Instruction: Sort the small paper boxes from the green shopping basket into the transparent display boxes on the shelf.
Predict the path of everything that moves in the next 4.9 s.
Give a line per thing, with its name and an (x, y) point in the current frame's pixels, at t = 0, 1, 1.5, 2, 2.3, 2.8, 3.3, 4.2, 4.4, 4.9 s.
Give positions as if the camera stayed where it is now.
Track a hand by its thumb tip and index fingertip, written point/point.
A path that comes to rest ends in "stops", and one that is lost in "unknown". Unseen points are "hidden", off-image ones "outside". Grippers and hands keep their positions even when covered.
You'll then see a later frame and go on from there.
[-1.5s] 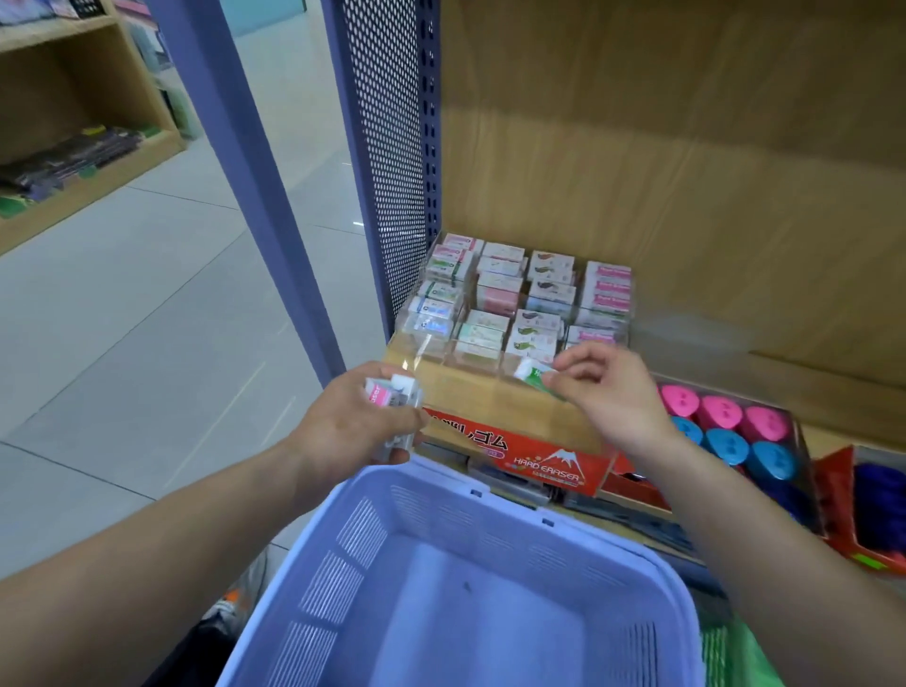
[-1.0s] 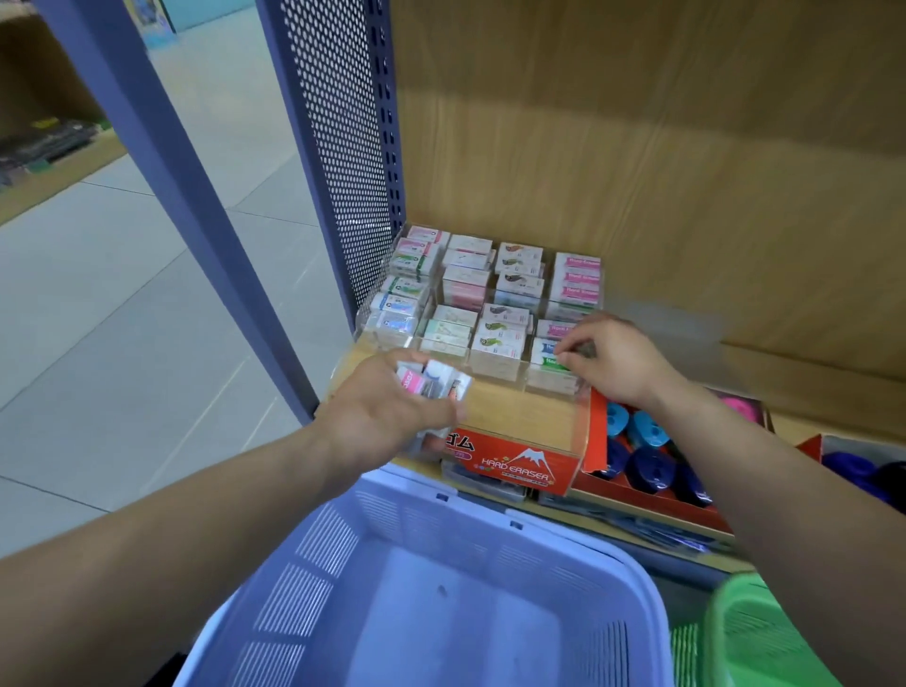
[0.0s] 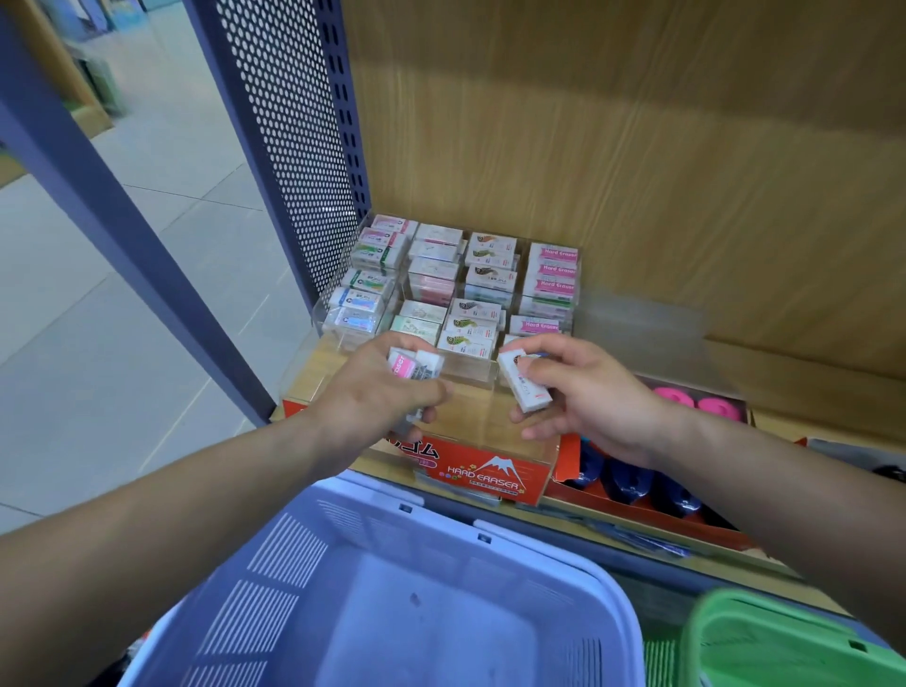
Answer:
white printed eraser box: (522, 380) (471, 310) hidden hidden hidden (472, 309) (472, 309) hidden hidden hidden
blue-label eraser box: (425, 368) (380, 349) (411, 347) (456, 341) (460, 311) (543, 326) (525, 348) stops
pale green eraser box: hidden hidden hidden hidden hidden (411, 369) (429, 364) (500, 303) (487, 306) (482, 305)
pink-label eraser box: (403, 365) (356, 349) (354, 344) (321, 342) (318, 345) (385, 370) (393, 366) (360, 363) (355, 362) (354, 370)
left hand: (450, 393)/(437, 355) (400, 378)/(385, 348) (401, 374)/(381, 342) (373, 349)/(345, 332) (366, 357)/(342, 336) (431, 396)/(416, 370) (439, 397)/(427, 360) (397, 382)/(398, 372) (395, 376)/(379, 357) (396, 387)/(380, 365)
right hand: (517, 369)/(501, 355) (463, 317)/(454, 308) (430, 351)/(429, 332) (444, 335)/(452, 312) (462, 319)/(463, 300) (548, 327)/(548, 310) (514, 317)/(505, 318) (507, 304)/(514, 297) (492, 301)/(494, 295) (495, 312)/(493, 294)

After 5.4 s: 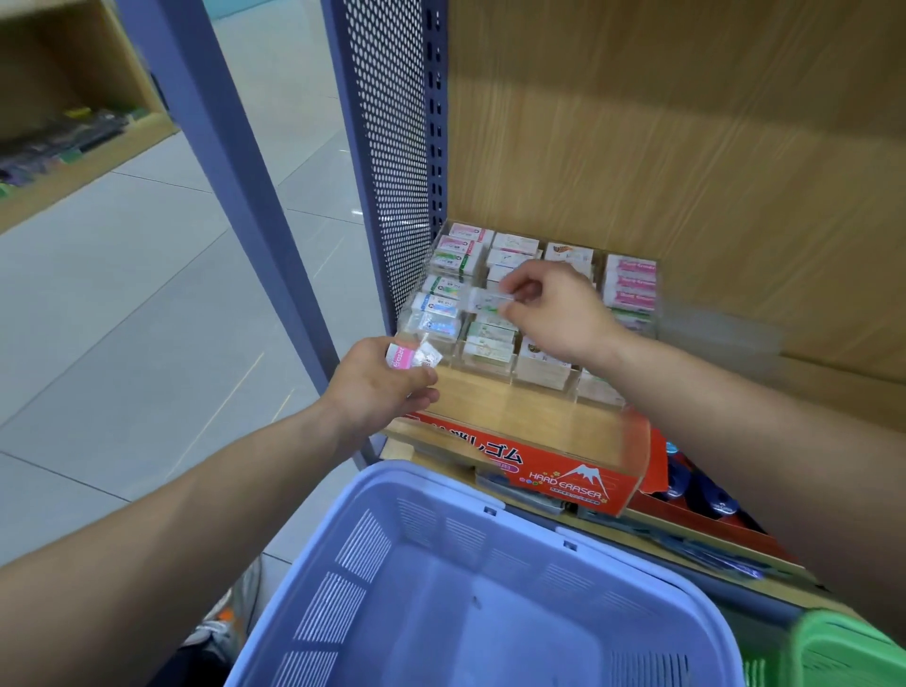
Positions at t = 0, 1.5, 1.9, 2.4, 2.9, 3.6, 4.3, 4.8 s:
pale green eraser box: (487, 302) (498, 319) (498, 319) (498, 319) (498, 319) (498, 319) (498, 319) hidden
white eraser box with brown picture: (426, 356) (377, 375) (457, 381) (570, 304) (551, 313) (557, 315) (557, 315) hidden
pink-label eraser box: (401, 357) (343, 386) (410, 386) (446, 361) (457, 364) (577, 356) (613, 338) (620, 338)
left hand: (433, 376)/(427, 366) (381, 403)/(369, 385) (453, 406)/(438, 390) (457, 375)/(466, 363) (465, 378)/(456, 356) (517, 400)/(519, 361) (555, 408)/(553, 334) (778, 639)/(749, 550)
right hand: (507, 300)/(502, 291) (406, 357)/(391, 349) (457, 400)/(456, 378) (583, 306)/(573, 269) (579, 311)/(557, 305) (586, 365)/(587, 353) (616, 346)/(619, 329) (882, 588)/(864, 572)

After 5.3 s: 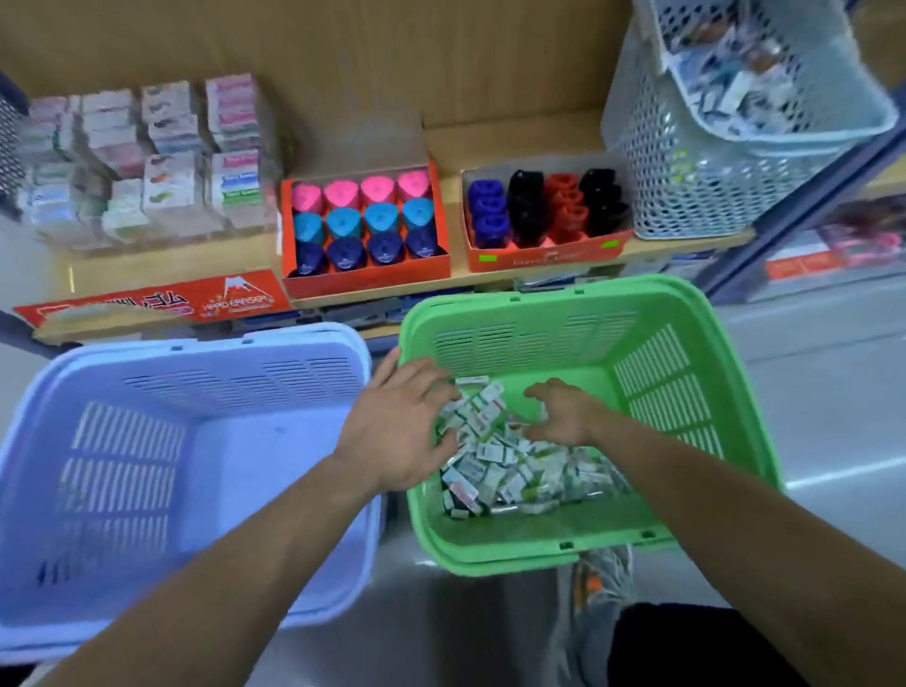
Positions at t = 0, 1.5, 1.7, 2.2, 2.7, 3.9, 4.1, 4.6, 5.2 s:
white eraser box with orange picture: hidden hidden hidden hidden hidden (571, 404) (581, 388) (558, 338) (597, 348)
white eraser box with blue stripe: hidden hidden hidden hidden hidden (512, 358) (509, 361) (539, 366) (547, 323)
bunch of small eraser boxes: hidden (479, 448) (507, 411) (562, 351) (555, 351) (536, 385) (536, 386) (542, 398) (505, 372)
left hand: (456, 437)/(451, 409) (455, 424)/(452, 417) (465, 428)/(461, 395) (544, 379)/(532, 362) (574, 363)/(545, 345) (574, 387)/(535, 379) (560, 399)/(538, 384) (572, 421)/(544, 382) (551, 356)/(514, 323)
right hand: (519, 434)/(530, 392) (477, 474)/(488, 424) (492, 440)/(509, 388) (548, 372)/(554, 348) (539, 354)/(540, 351) (557, 398)/(555, 380) (564, 378)/(560, 367) (535, 346)/(547, 350) (546, 352)/(548, 324)

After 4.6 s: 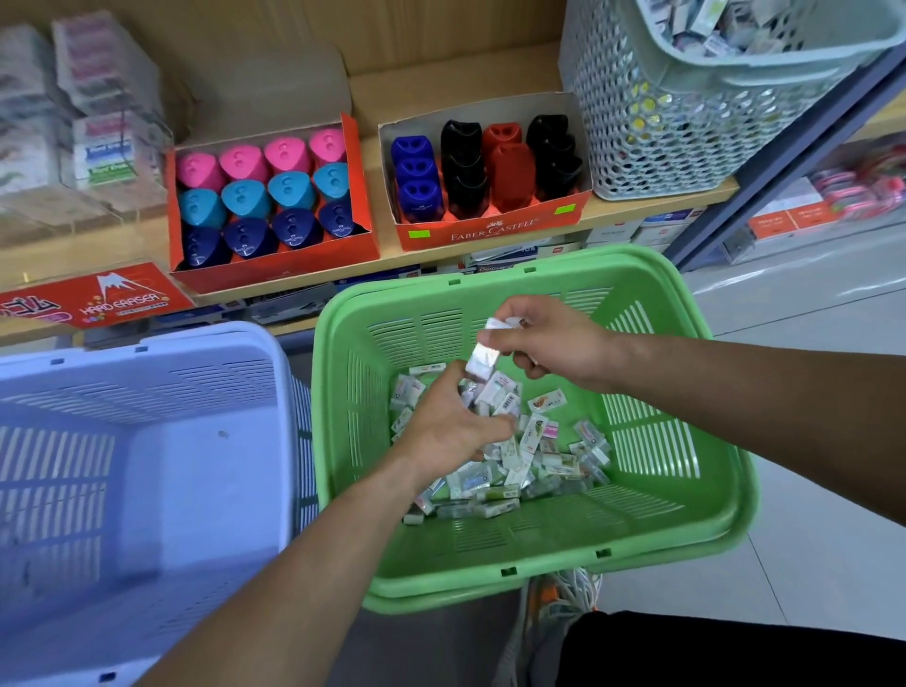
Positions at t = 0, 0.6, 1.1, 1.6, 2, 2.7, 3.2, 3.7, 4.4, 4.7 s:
white eraser box with orange picture: (503, 326) (525, 350) (379, 397) (339, 412) (307, 385) outside (17, 197) outside (62, 280) outside
white eraser box with blue stripe: (483, 360) (463, 322) (300, 336) (253, 363) (203, 354) outside outside outside outside outside
green-label eraser box: hidden (407, 327) (208, 335) (184, 362) (134, 341) outside outside outside outside outside
bunch of small eraser boxes: (488, 395) (420, 382) (255, 412) (227, 437) (181, 422) outside outside outside outside outside
left hand: (521, 422)/(492, 376) (468, 363)/(434, 318) (279, 362)/(278, 313) (218, 367)/(238, 328) (193, 358)/(202, 332) outside outside outside outside outside
right hand: (477, 337)/(491, 340) (459, 359)/(464, 322) (296, 364)/(272, 358) (239, 395)/(262, 384) (272, 394)/(226, 348) outside (34, 196)/(8, 179) outside (33, 259)/(44, 260) outside

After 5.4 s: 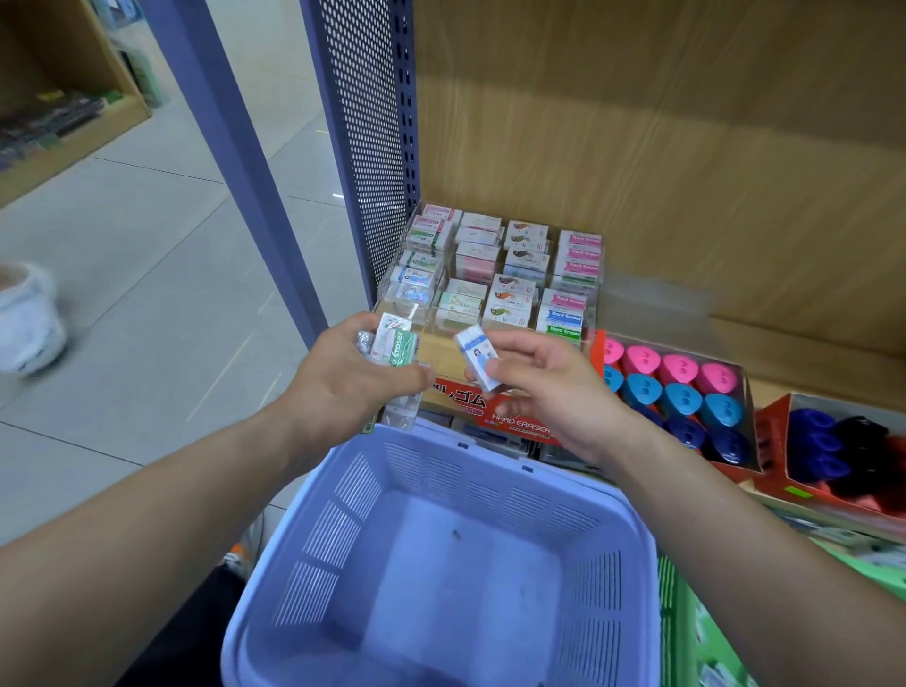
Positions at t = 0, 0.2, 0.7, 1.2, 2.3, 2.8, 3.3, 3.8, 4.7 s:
white eraser box with blue stripe: (480, 357) (489, 354) (409, 331) (402, 353) stops
pale lilac eraser box: hidden hidden hidden hidden (451, 362) (409, 325) (402, 334) stops
green-label eraser box: (396, 343) (378, 345) (314, 343) (276, 355) (379, 330) (332, 369) (282, 371) (290, 367) (420, 358)
bunch of small eraser boxes: (369, 344) (353, 344) (287, 341) (247, 353) (352, 334) (308, 362) (255, 365) (263, 361) (395, 350)
left hand: (435, 374)/(415, 338) (426, 385)/(399, 345) (352, 366)/(329, 339) (312, 375)/(289, 351) (415, 361)/(395, 334) (355, 399)/(349, 366) (310, 401)/(300, 366) (322, 394)/(306, 361) (442, 384)/(432, 344)
right hand: (488, 367)/(471, 341) (499, 358)/(486, 335) (408, 329)/(407, 321) (407, 336)/(407, 352) (447, 366)/(452, 343) (409, 330)/(420, 325) (403, 324)/(398, 325) (399, 338)/(385, 328) (453, 347)/(451, 344)

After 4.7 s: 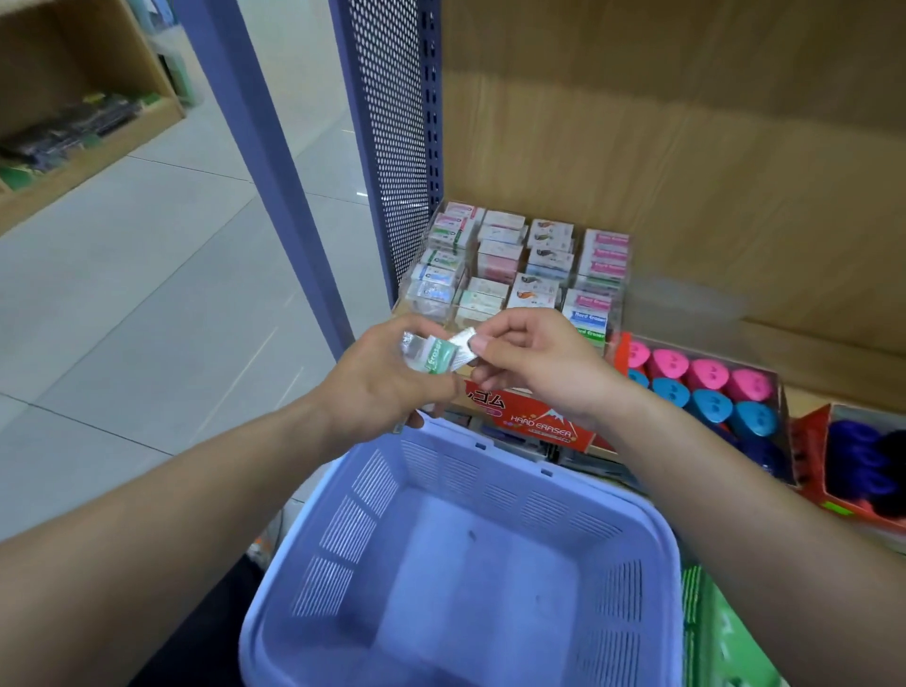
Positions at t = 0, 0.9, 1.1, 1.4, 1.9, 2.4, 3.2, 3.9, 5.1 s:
white eraser box with green stripe: (462, 347) (461, 350) (474, 344) (479, 388) (538, 335) (417, 334) hidden hidden hidden
green-label eraser box: (440, 357) (422, 345) (422, 340) (420, 363) (407, 372) (354, 361) (371, 370) (583, 336) (588, 327)
small white eraser box: hidden hidden hidden hidden hidden hidden hidden (456, 367) (488, 378)
bunch of small eraser boxes: (415, 348) (400, 342) (398, 337) (402, 355) (391, 363) (340, 355) (364, 357) (436, 355) (430, 356)
left hand: (462, 383)/(452, 343) (465, 364)/(448, 343) (460, 363)/(448, 337) (453, 385)/(441, 361) (426, 394)/(415, 365) (376, 385)/(367, 362) (411, 394)/(392, 358) (468, 388)/(465, 360) (466, 393)/(460, 366)
right hand: (473, 346)/(472, 343) (482, 354)/(494, 338) (479, 368)/(482, 327) (487, 387)/(482, 372) (546, 341)/(549, 331) (422, 333)/(426, 327) (379, 368)/(391, 349) (602, 335)/(598, 327) (491, 380)/(485, 360)

